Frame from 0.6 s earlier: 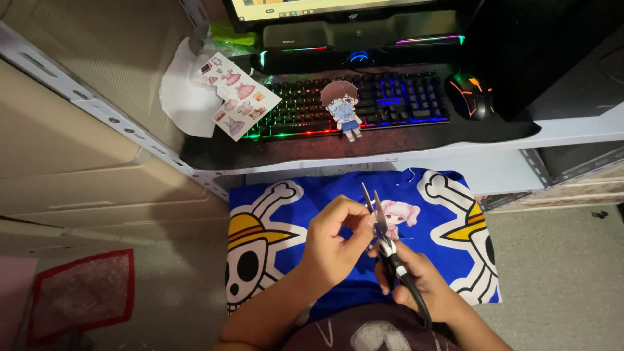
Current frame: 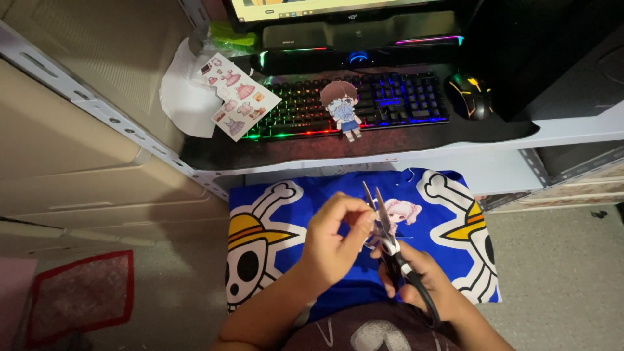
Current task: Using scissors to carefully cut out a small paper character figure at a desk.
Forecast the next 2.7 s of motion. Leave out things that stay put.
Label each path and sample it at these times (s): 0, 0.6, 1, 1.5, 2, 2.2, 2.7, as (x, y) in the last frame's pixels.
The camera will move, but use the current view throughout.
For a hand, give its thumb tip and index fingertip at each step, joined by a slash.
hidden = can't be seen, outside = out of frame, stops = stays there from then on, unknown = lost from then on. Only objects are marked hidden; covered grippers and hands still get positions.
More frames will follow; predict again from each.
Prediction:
black and white scissors: (392, 249) (390, 259) (390, 263) (388, 260) stops
pink-haired paper girl figure: (394, 222) (382, 236) (380, 242) (379, 240) (380, 238) (381, 235) (383, 232)
left hand: (370, 216)/(369, 215) (366, 241)/(384, 197) (366, 235)/(394, 220) (370, 233)/(393, 219) (370, 232)/(390, 215) (371, 230)/(388, 213) (370, 231)/(381, 208)
right hand: (407, 294)/(373, 256) (425, 300)/(369, 277) (425, 305)/(368, 277) (420, 303)/(368, 275) (421, 299)/(369, 273) (419, 299)/(369, 270) (418, 299)/(365, 264)

